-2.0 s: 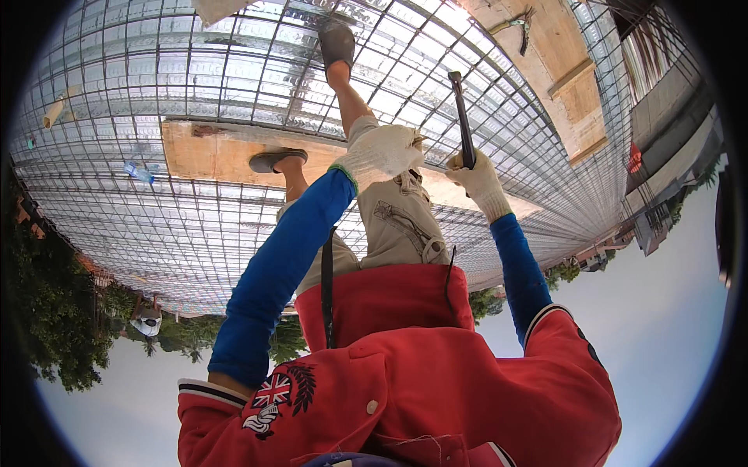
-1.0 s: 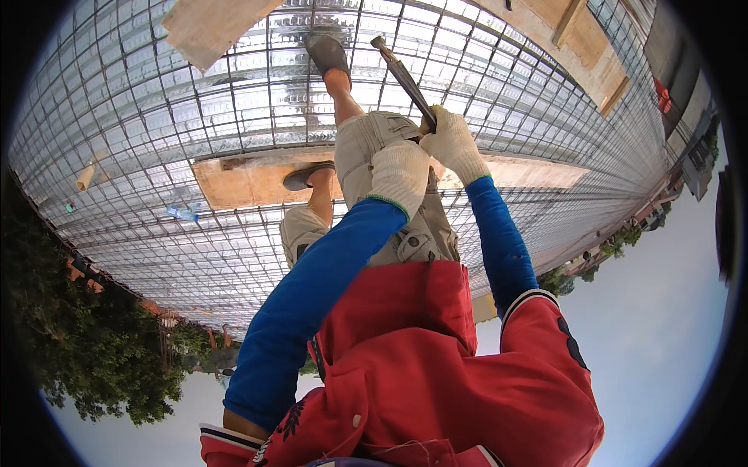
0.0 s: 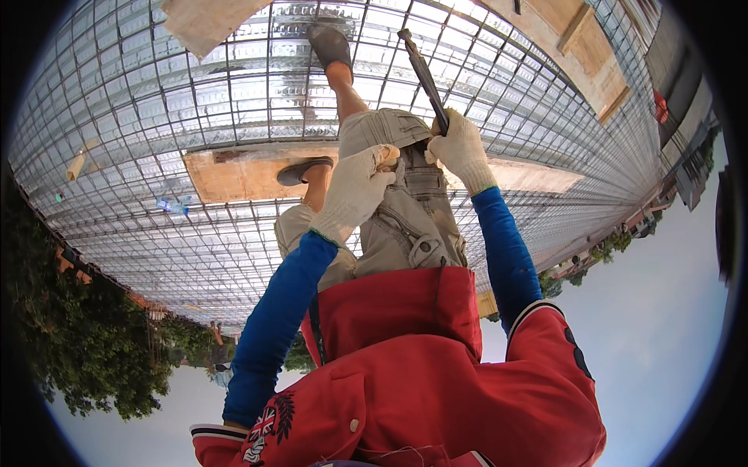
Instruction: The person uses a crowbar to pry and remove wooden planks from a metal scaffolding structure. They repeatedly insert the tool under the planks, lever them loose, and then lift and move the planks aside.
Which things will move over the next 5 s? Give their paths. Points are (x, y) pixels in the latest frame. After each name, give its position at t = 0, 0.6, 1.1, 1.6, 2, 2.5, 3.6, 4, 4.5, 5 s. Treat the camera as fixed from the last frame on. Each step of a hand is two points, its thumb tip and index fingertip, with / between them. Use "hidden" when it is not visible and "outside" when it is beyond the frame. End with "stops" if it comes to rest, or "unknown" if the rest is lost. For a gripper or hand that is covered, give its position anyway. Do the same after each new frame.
long black-handled pincers: (427, 79) (420, 92) (419, 103) (415, 107) (460, 117) (424, 100) outside outside outside (236, 27)
long pale plywood plank: (213, 20) (213, 20) (213, 20) (213, 20) (213, 20) (213, 20) (213, 20) outside outside (88, 257)
left hand: (398, 180)/(393, 163) (404, 180)/(386, 162) (396, 191)/(386, 178) (399, 196)/(392, 183) (401, 191)/(394, 177) (405, 189)/(399, 174) (234, 43)/(237, 50) (219, 42)/(227, 45) (157, 50)/(163, 45) (183, 235)/(192, 225)
right hand: (435, 145)/(441, 135) (427, 143)/(438, 139) (419, 165)/(426, 158) (427, 168)/(429, 160) (432, 178)/(443, 173) (409, 156)/(417, 152) (355, 10)/(360, 5) outside outside (235, 72)/(240, 62)

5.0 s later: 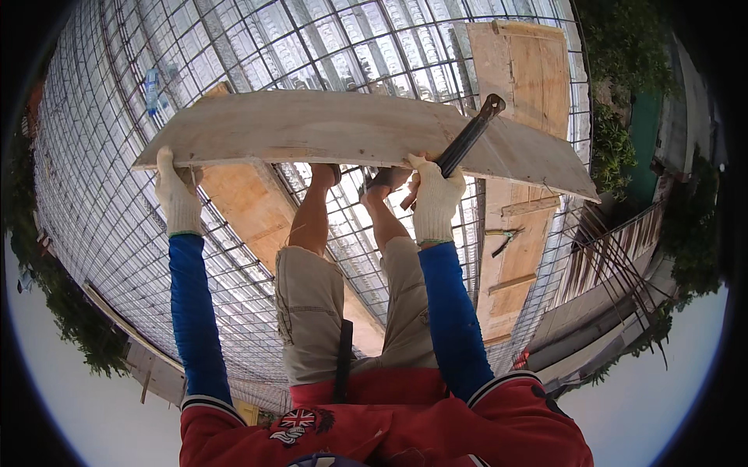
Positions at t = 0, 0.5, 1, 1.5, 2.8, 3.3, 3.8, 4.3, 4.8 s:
long black-handled pincers: (458, 148) (293, 166) (297, 159) (292, 137) (207, 243) (208, 242) (201, 220) (259, 161) (276, 165)
long pale plywood plank: (374, 128) (245, 190) (171, 241) (186, 229) (172, 260) (170, 258) (164, 260) (163, 260) (183, 236)
left hand: (165, 153)/(175, 154) (164, 243)/(172, 237) (180, 229)/(197, 224) (190, 215)/(175, 215) (191, 222)/(189, 209) (190, 219)/(192, 208) (196, 220)/(197, 216) (205, 226)/(194, 223) (253, 218)/(239, 196)
right hand: (413, 156)/(421, 157) (274, 185)/(281, 183) (288, 170)/(295, 170) (286, 153)/(297, 150) (202, 246)/(206, 234) (201, 241)/(205, 228) (207, 230)/(212, 215) (272, 192)/(277, 172) (288, 190)/(295, 169)

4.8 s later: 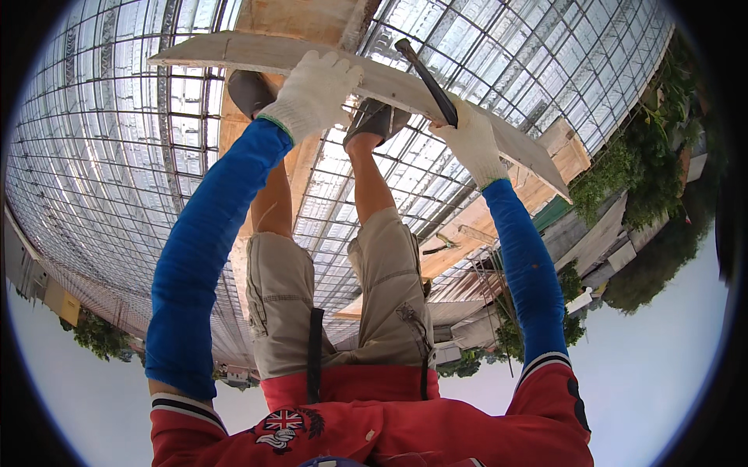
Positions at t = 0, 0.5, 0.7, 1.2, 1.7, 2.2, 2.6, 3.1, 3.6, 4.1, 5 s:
long black-handled pincers: (435, 91) (437, 148) (438, 118) (448, 174) (446, 127) (429, 146) (446, 102) (497, 208) (485, 174) (505, 136) (512, 135)
long pale plywood plank: (392, 86) (394, 85) (394, 83) (400, 81) (394, 80) (394, 82) (402, 77) (438, 99) (439, 113) (470, 106) (484, 81)
left hand: (344, 111)/(348, 69) (345, 87)/(347, 82) (347, 81)/(350, 72) (351, 75)/(352, 64) (347, 81)/(345, 67) (349, 78)/(344, 63) (350, 74)/(342, 58) (379, 110)/(398, 60) (365, 127)/(374, 104) (454, 117)/(459, 89) (474, 68)/(465, 52)
right hand: (434, 128)/(447, 113) (459, 165)/(481, 162) (460, 153)/(478, 148) (471, 162)/(480, 153) (466, 148)/(476, 140) (452, 144)/(464, 136) (460, 129)/(471, 120) (481, 232)/(486, 234) (469, 169)/(468, 167) (486, 141)/(486, 145) (498, 114)/(495, 122)

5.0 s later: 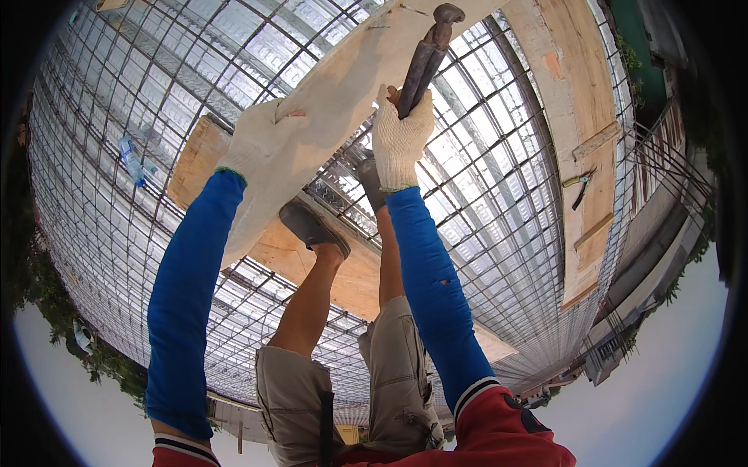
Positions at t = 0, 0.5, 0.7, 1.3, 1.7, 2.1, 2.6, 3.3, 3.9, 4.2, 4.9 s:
long black-handled pincers: (418, 76) (380, 65) (471, 87) (407, 48) (419, 54) (442, 57) (467, 55) (513, 47) (534, 81) (543, 54) (550, 60)
long pale plywood plank: (333, 93) (327, 90) (330, 90) (330, 89) (333, 97) (341, 105) (358, 125) (349, 125) (348, 139) (349, 137) (393, 130)
left hand: (300, 120)/(290, 115) (297, 118)/(287, 114) (296, 118)/(285, 115) (296, 119)/(285, 118) (300, 121)/(289, 120) (316, 131)/(302, 127) (346, 149)/(326, 151) (344, 144)/(327, 146) (359, 153)/(354, 152) (361, 150)/(354, 150) (376, 185)/(363, 173)
right hand: (373, 96)/(387, 101) (364, 95)/(378, 96) (405, 79)/(418, 86) (376, 72)/(389, 71) (384, 68)/(395, 75) (403, 88)/(416, 83) (490, 97)/(509, 88) (528, 98)/(536, 75) (569, 142)/(575, 113) (577, 110)/(581, 92) (568, 96)/(570, 90)

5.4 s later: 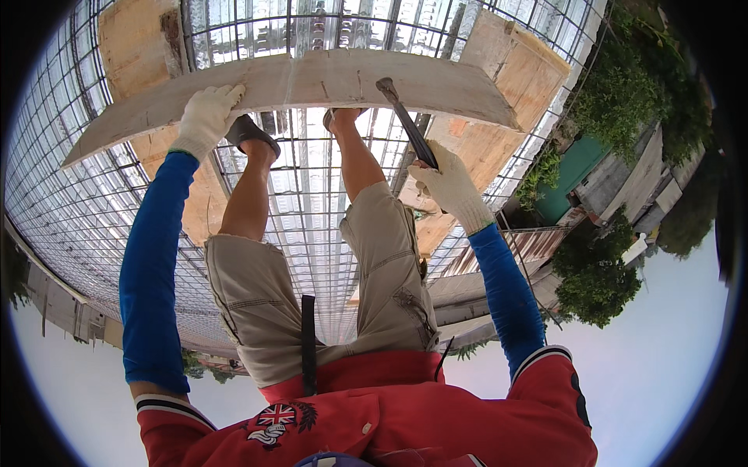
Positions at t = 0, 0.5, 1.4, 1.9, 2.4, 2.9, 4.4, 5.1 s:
long black-handled pincers: (414, 135) (378, 83) (365, 60) (372, 66) (415, 78) (374, 46) (364, 56) (359, 66)
long pale plywood plank: (304, 79) (288, 83) (278, 79) (274, 83) (277, 83) (278, 86) (276, 88) (280, 97)
left hand: (233, 113)/(238, 88) (244, 112)/(245, 91) (249, 104)/(247, 90) (250, 106)/(250, 95) (250, 106)/(251, 97) (246, 113)/(244, 101) (307, 108)/(317, 110) (317, 114)/(321, 119)
right hand: (412, 167)/(420, 162) (374, 119)/(387, 109) (357, 99)/(373, 94) (365, 100)/(381, 96) (425, 122)/(438, 110) (369, 77)/(381, 70) (368, 88)/(378, 79) (374, 94)/(384, 78)

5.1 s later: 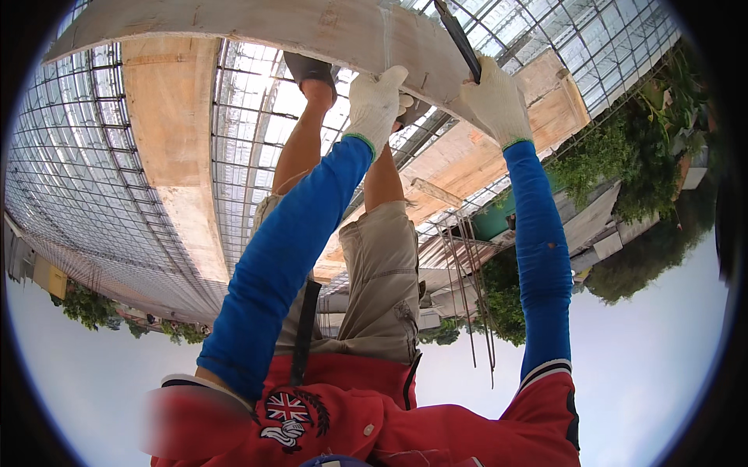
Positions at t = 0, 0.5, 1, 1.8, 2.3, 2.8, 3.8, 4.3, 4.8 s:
long black-handled pincers: (465, 49) (469, 59) (457, 162) (399, 159) (393, 146) (393, 143) (360, 144) (359, 132) (361, 130)
long pale plywood plank: (356, 35) (353, 38) (345, 53) (356, 74) stops
left hand: (404, 72)/(397, 78) (393, 79)/(384, 88) (353, 89)/(352, 95) (369, 125)/(364, 127) (388, 123)/(388, 130) (386, 119)/(385, 124) (312, 100)/(312, 98) (335, 108)/(333, 117) (350, 107)/(347, 115)
right hand: (470, 82)/(480, 72) (459, 85)/(467, 85) (445, 180)/(453, 180) (397, 163)/(392, 168) (394, 147)/(382, 149) (388, 141)/(381, 147) (361, 145)/(352, 150) (359, 129)/(349, 134) (360, 124)/(349, 129)

